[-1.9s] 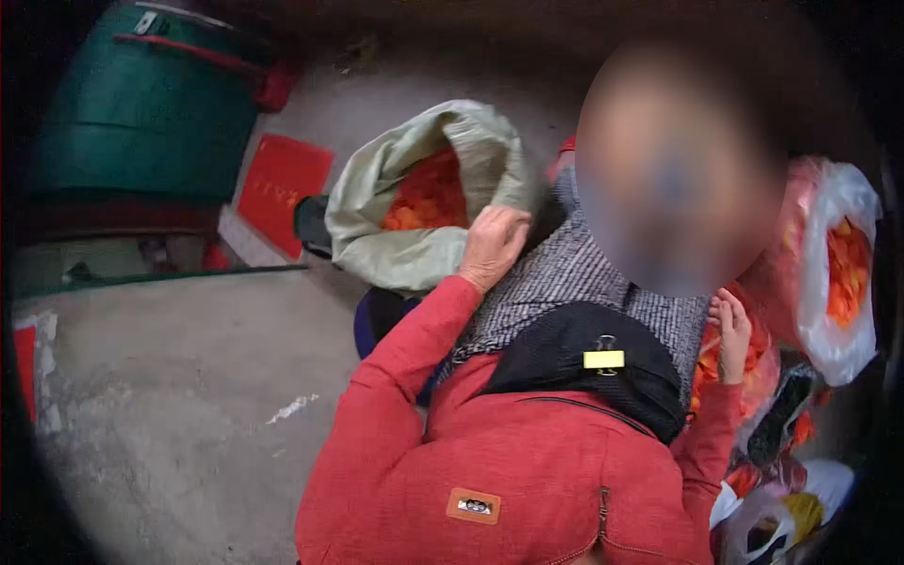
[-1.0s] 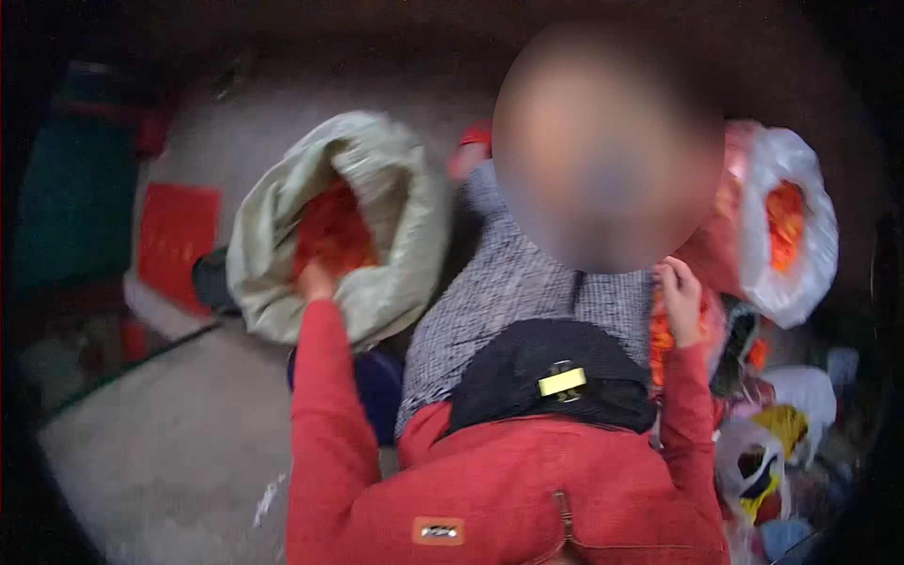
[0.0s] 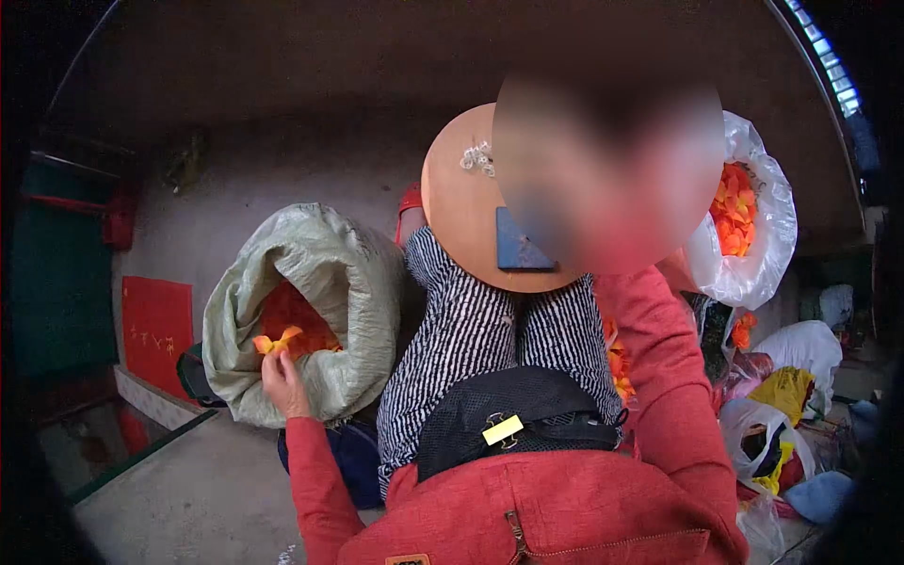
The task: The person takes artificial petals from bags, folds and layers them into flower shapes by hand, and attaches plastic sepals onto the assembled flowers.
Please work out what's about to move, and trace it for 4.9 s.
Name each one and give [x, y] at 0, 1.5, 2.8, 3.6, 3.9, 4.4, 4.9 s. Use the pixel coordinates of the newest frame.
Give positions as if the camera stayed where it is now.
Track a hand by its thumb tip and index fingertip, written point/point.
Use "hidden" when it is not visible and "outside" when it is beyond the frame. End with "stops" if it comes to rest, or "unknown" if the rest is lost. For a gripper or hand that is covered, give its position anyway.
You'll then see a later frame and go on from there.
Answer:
small orange-yellow petal layer: [277, 340] [286, 337] [467, 323] [505, 312] [512, 298] [534, 299] [523, 299]
left hand: [281, 353]/[280, 353] [269, 351]/[274, 346] [428, 314]/[445, 309] [484, 315]/[496, 306] [486, 306]/[498, 297] [513, 318]/[516, 300] [527, 322]/[512, 295]
right hand: [541, 166]/[540, 158] [599, 259]/[589, 247] [509, 345]/[511, 292] [523, 301]/[500, 301] [544, 288]/[519, 297] [572, 274]/[530, 283] [538, 298]/[531, 288]

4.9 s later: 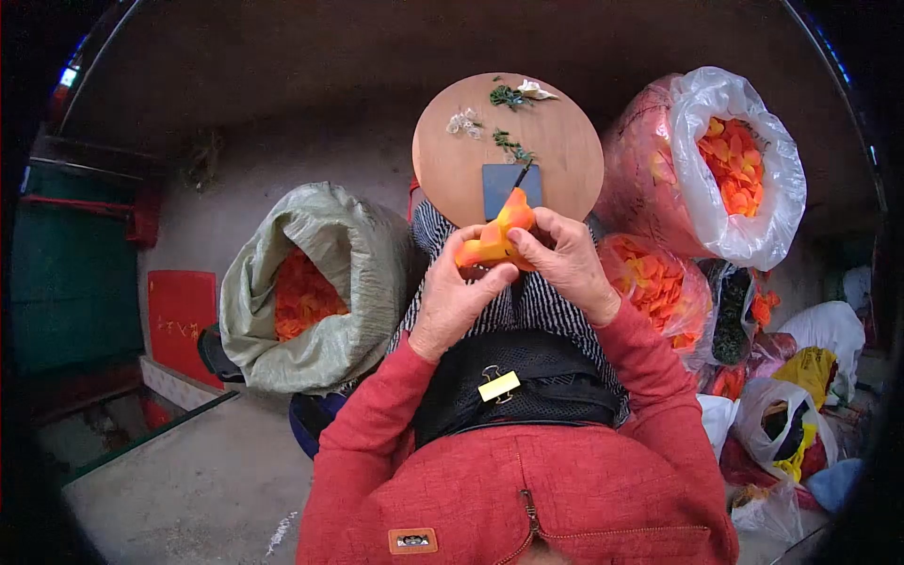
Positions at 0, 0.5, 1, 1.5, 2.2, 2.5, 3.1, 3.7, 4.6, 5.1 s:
small orange-yellow petal layer: [499, 237] [534, 163] [525, 177] stops
small clear plastic flower insert: hidden hidden hidden hidden hidden [557, 125] [525, 241] [526, 241] hidden hidden
left hand: [504, 260]/[491, 237] [504, 160]/[512, 151] [489, 166]/[490, 153] [490, 200]/[489, 182] [449, 222]/[455, 211] [454, 218]/[466, 215] [521, 244]/[527, 240] [517, 242]/[534, 245] [512, 169]/[514, 163] [479, 208]/[481, 200]
right hand: [514, 236]/[510, 230] [555, 158]/[544, 154] [558, 163]/[557, 147] [551, 183]/[547, 165] [477, 138]/[480, 131] [559, 120]/[555, 116] [534, 249]/[535, 230] [536, 246]/[531, 225] [540, 168]/[540, 158] [674, 144]/[671, 137]

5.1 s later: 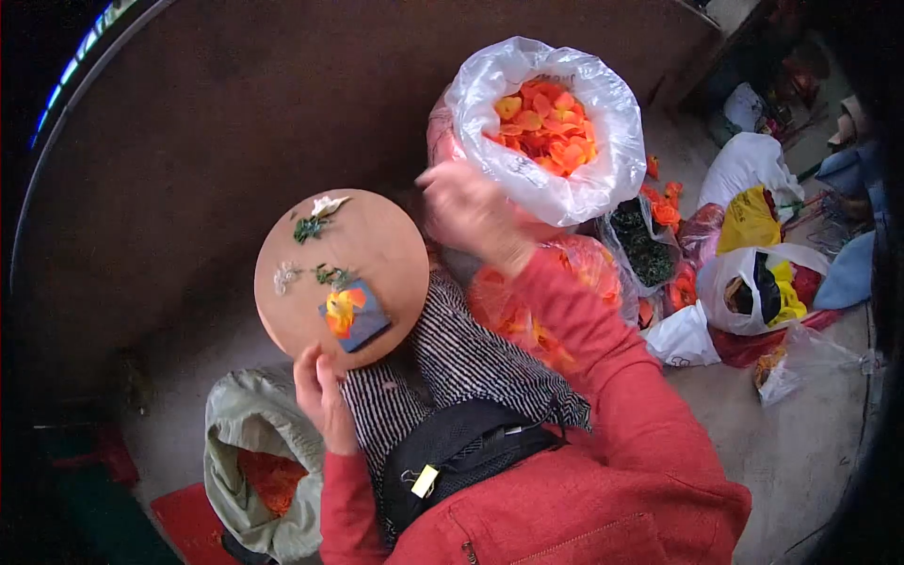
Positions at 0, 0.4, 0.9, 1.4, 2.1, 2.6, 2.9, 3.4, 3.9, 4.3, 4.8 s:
orange-yellow three-lobed petal layer: hidden hidden [520, 152] [336, 357] [350, 375] [341, 348] [353, 346] [333, 396] [345, 415] [351, 412] [357, 409]
left hand: [323, 359]/[323, 348] [345, 383]/[346, 374] [340, 383]/[342, 372] [329, 369]/[356, 346] [333, 380]/[345, 364] [320, 378]/[307, 341] [312, 396]/[294, 378] [328, 405]/[342, 375] [303, 404]/[317, 372] [301, 399]/[321, 369] [302, 399]/[327, 374]
right hand: [441, 188]/[437, 182] [575, 152]/[577, 155] [543, 134]/[531, 134] [366, 385]/[347, 378] [365, 354]/[356, 350] [364, 327]/[359, 326] [369, 336]/[363, 332] [373, 420]/[350, 408] [392, 420]/[366, 410] [370, 378]/[356, 349] [372, 371]/[370, 367]

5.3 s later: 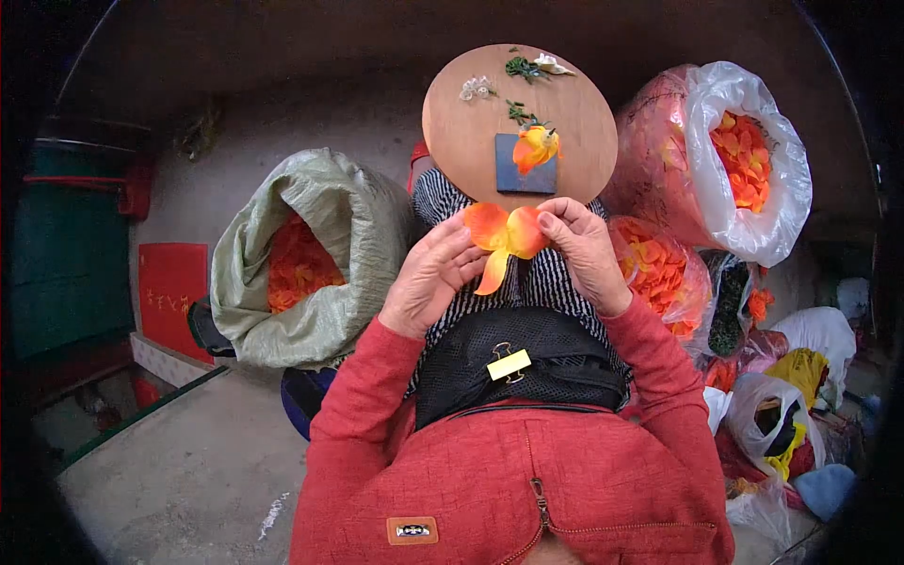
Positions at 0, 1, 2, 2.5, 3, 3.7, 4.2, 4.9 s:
orange-yellow three-lobed petal layer: [503, 244] [501, 244] [463, 253] [544, 142] stops
left hand: [465, 228]/[480, 212] [461, 229]/[474, 213] [431, 230]/[449, 217] [489, 111]/[506, 115] [501, 101]/[510, 116] [495, 122]/[513, 124] [495, 97]/[517, 121] [512, 112]/[528, 117]
right hand: [547, 218]/[538, 212] [543, 216]/[535, 213] [510, 293]/[505, 281] [608, 148]/[603, 138] [603, 144]/[594, 140] [605, 137]/[574, 134] [596, 132]/[603, 114] [565, 131]/[567, 114]

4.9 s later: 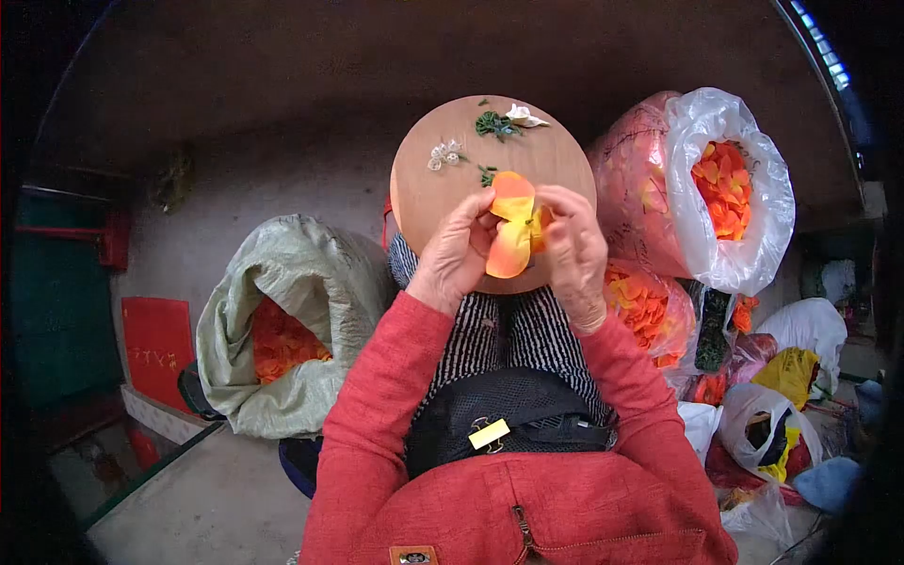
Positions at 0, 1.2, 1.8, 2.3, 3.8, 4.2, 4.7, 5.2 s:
large orange-yellow three-lobed petal layer: hidden hidden hidden [632, 308] [503, 334] [522, 348] [534, 353] [529, 347]
left hand: [484, 191]/[502, 192] [451, 276]/[448, 254] [470, 303]/[473, 300] [465, 301]/[468, 298] [493, 310]/[509, 304] [511, 327]/[524, 335] [527, 353]/[534, 340] [495, 354]/[520, 334]
right hand: [542, 223]/[544, 197] [592, 268]/[609, 230] [640, 325]/[641, 320] [641, 317]/[641, 318] [583, 308]/[559, 295] [543, 305]/[536, 309] [554, 297]/[544, 305] [580, 303]/[527, 333]

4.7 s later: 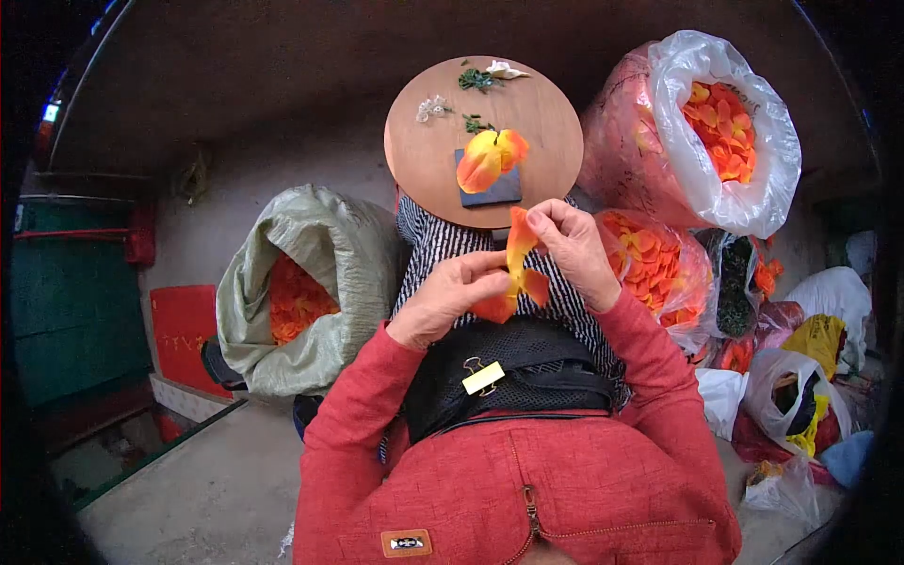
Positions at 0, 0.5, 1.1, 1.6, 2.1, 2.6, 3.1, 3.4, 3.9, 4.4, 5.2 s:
large orange-yellow three-lobed petal layer: [516, 271] [507, 260] [496, 275] [489, 147] [493, 147] [488, 150] [487, 149] [492, 148] stops
left hand: [505, 267]/[517, 262] [474, 271]/[493, 244] [427, 262]/[488, 259] [456, 122]/[457, 107] [463, 118]/[464, 101] [463, 120]/[465, 106] [421, 134]/[407, 111] [476, 164]/[483, 134] [448, 255]/[452, 239] [452, 245]/[456, 236] [452, 245]/[453, 237]
right hand: [532, 215]/[524, 225] [556, 215]/[509, 253] [512, 283]/[490, 260] [521, 147]/[507, 146] [532, 157]/[520, 157] [519, 171]/[510, 166] [556, 164]/[559, 142] [500, 166]/[494, 125] [665, 252]/[666, 244] [632, 272]/[639, 264] [667, 302]/[666, 308]

